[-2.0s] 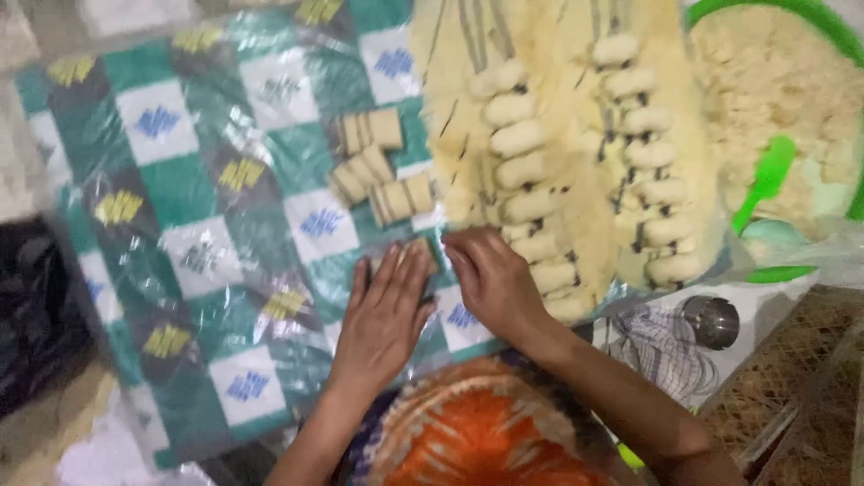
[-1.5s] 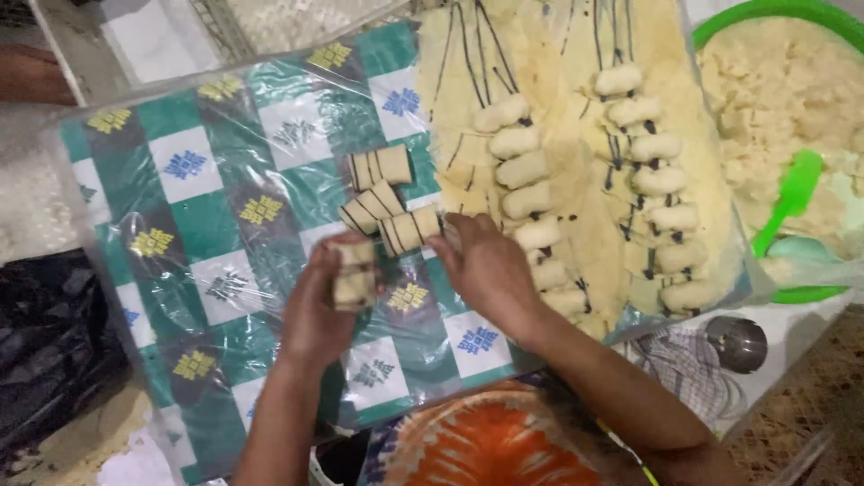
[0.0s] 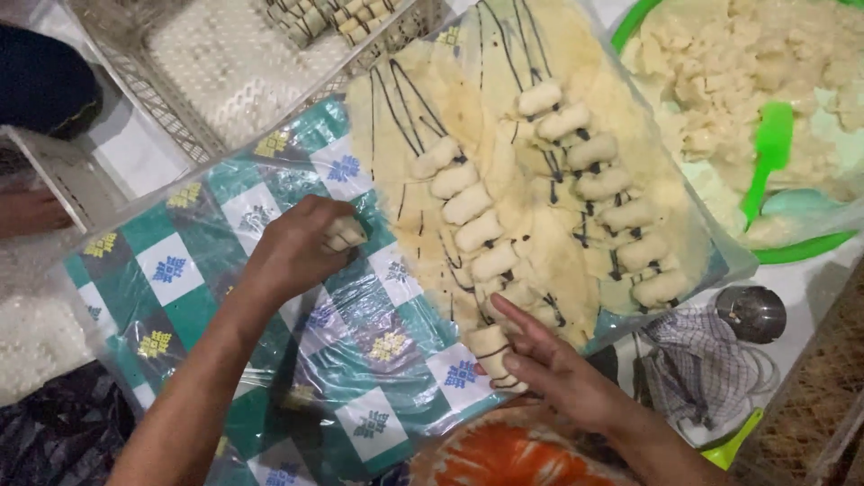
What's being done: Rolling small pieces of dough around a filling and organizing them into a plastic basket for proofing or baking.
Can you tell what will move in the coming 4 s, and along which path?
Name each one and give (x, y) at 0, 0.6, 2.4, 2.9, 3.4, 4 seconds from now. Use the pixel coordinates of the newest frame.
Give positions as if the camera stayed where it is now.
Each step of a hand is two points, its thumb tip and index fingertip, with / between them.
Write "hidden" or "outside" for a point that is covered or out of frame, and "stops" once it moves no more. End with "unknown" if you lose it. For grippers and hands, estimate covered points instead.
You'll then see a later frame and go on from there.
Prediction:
first bunch of striped dough rolls: (494, 358) (463, 351) outside outside outside outside
second bunch of striped dough rolls: (344, 234) (366, 237) hidden hidden (842, 383) outside
left hand: (349, 255)/(357, 217) (375, 265)/(361, 240) unknown
right hand: (508, 358)/(493, 298) (471, 346)/(471, 333) outside outside outside outside

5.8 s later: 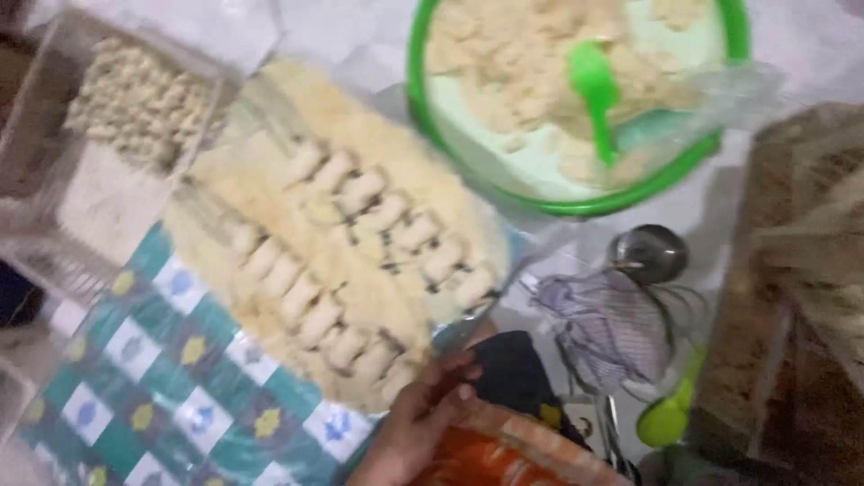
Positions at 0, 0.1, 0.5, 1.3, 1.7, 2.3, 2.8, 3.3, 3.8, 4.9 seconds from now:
chocolate-striped dough wrapper with filling: (243, 240) (243, 240) (243, 240) (238, 253) (231, 237) (203, 234) (199, 229) (215, 230) (200, 215) (197, 218)
plastic-covered checkered board: (243, 331) (230, 346) (253, 372) (235, 359) stops
left hand: (464, 388)/(471, 360) (416, 407)/(422, 381) (300, 438)/(303, 411) (248, 276)/(249, 277) (226, 250)/(225, 254) (237, 250)/(192, 225) (204, 252)/(178, 239) (196, 247)/(205, 260) (232, 241)/(231, 236) (228, 245)/(215, 228)

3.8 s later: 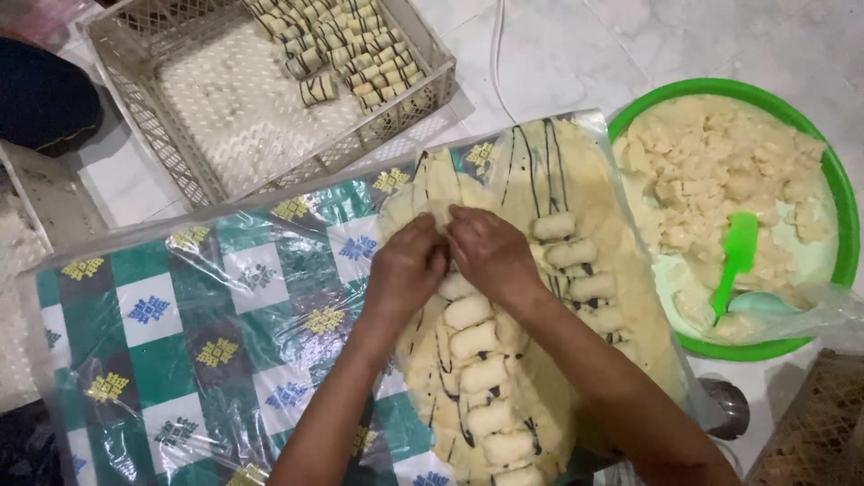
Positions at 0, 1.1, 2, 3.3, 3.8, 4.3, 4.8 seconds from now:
chocolate-striped dough wrapper with filling: (440, 203) (441, 206) (435, 201) (410, 155) (319, 330) (326, 357) (315, 353)
left hand: (441, 240)/(438, 232) (438, 242)/(436, 219) (434, 233)/(438, 222) (403, 176)/(399, 115) (318, 349)/(293, 303) (313, 371)/(267, 337) (316, 365)/(285, 316)
right hand: (446, 237)/(452, 229) (456, 230)/(450, 218) (435, 153)/(429, 147) (415, 175)/(408, 142) (340, 337)/(320, 311) (342, 343)/(335, 320) (320, 358)/(308, 328)

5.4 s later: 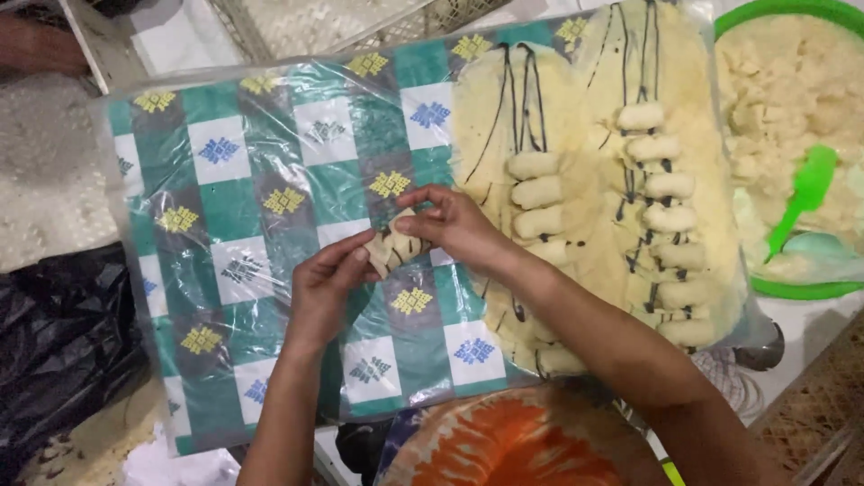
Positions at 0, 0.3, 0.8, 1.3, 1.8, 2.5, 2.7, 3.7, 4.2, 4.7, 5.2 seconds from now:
chocolate-striped dough wrapper with filling: (397, 246) (391, 248) (395, 240) (403, 216) stops
chocolate-striped dough wrapper with filling: (532, 165) (532, 165) (532, 165) (528, 167) (516, 137) (525, 129) (517, 132) (519, 92) (526, 119) (518, 79) (520, 35)
left hand: (365, 252)/(370, 232) (350, 251)/(353, 244) (346, 251)/(346, 231) (500, 182)/(493, 189) (501, 137)/(491, 136) (489, 142)/(473, 133) (477, 146)/(462, 178) (524, 139)/(537, 123) (523, 132)/(524, 128) (514, 93)/(501, 28) (513, 59)/(506, 8)
right hand: (394, 226)/(395, 201) (390, 230)/(390, 210) (404, 230)/(397, 206) (576, 164)/(569, 169) (540, 137)/(550, 138) (588, 123)/(583, 101) (571, 132)/(592, 149) (545, 70)/(543, 69) (531, 147)/(535, 111) (519, 88)/(529, 61) (552, 46)/(545, 33)

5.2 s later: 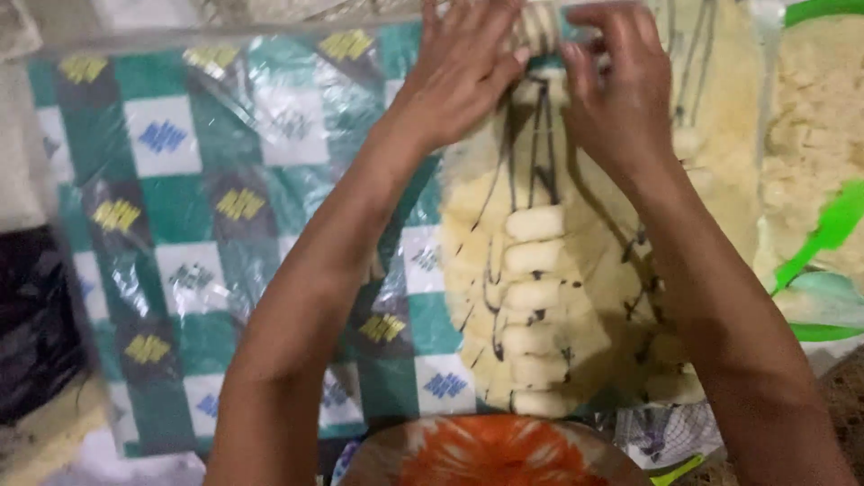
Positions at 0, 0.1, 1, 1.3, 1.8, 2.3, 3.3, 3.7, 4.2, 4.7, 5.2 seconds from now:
chocolate-striped dough wrapper with filling: (374, 266) (374, 266) (334, 343) (332, 289) (327, 293) (351, 290) (323, 300) (330, 293) (326, 285) (340, 288) (341, 286)
chocolate-striped dough wrapper with filling: (537, 27) (518, 45) stops
left hand: (523, 62)/outside (452, 101)/(437, 43) (333, 301)/(339, 287) (296, 265)/(292, 236) (361, 338)/(362, 326) (335, 270)/(345, 268) (287, 298)/(276, 297) (297, 300)/(296, 293) (379, 342)/(362, 296) (329, 332)/(331, 354) (391, 333)/(375, 316)
right hand: (574, 50)/(569, 33) (541, 126)/(534, 118) (366, 288)/(364, 284) (355, 236)/(351, 206) (375, 311)/(380, 299) (414, 298)/(424, 283) (322, 344)/(328, 338) (328, 367)/(314, 349) (381, 335)/(366, 288) (410, 286)/(434, 297) (402, 302)/(414, 295)

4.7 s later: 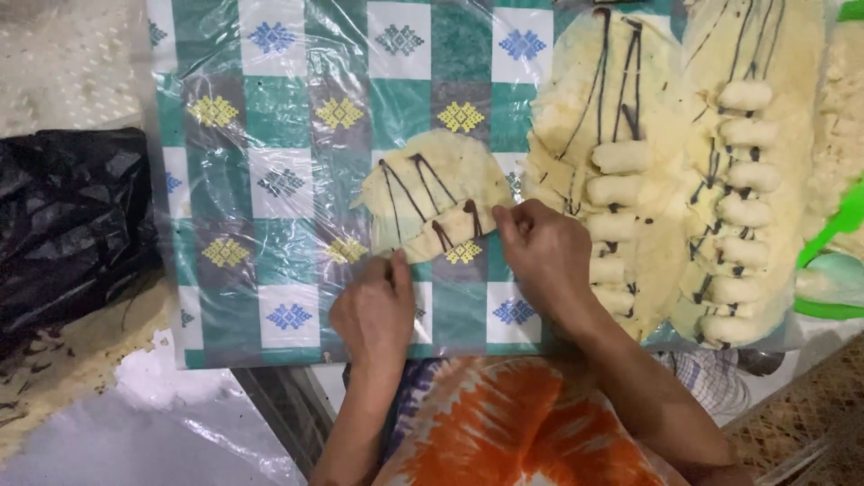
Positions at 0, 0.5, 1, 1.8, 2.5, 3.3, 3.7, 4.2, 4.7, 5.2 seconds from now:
chocolate-striped dough wrapper with filling: (437, 200) (451, 188) (455, 186) (454, 190) (449, 188) (451, 193) (446, 184) (433, 185) stops
left hand: (401, 257)/(398, 283) (474, 253)/(461, 235) (408, 192)/(438, 177) (405, 164)/(402, 160) (410, 139)/(414, 140) (408, 178)/(415, 156) (453, 252)/(458, 237) (455, 246)/(463, 233) (456, 252)/(463, 234) (444, 253)/(444, 226)
right hand: (494, 211)/(508, 230) (490, 222)/(498, 219) (475, 228)/(487, 216) (459, 249)/(468, 250) (449, 223)/(464, 210) (500, 221)/(516, 233) (483, 225)/(490, 219) (470, 190)/(477, 182) (430, 140)/(425, 127) (454, 256)/(447, 209)

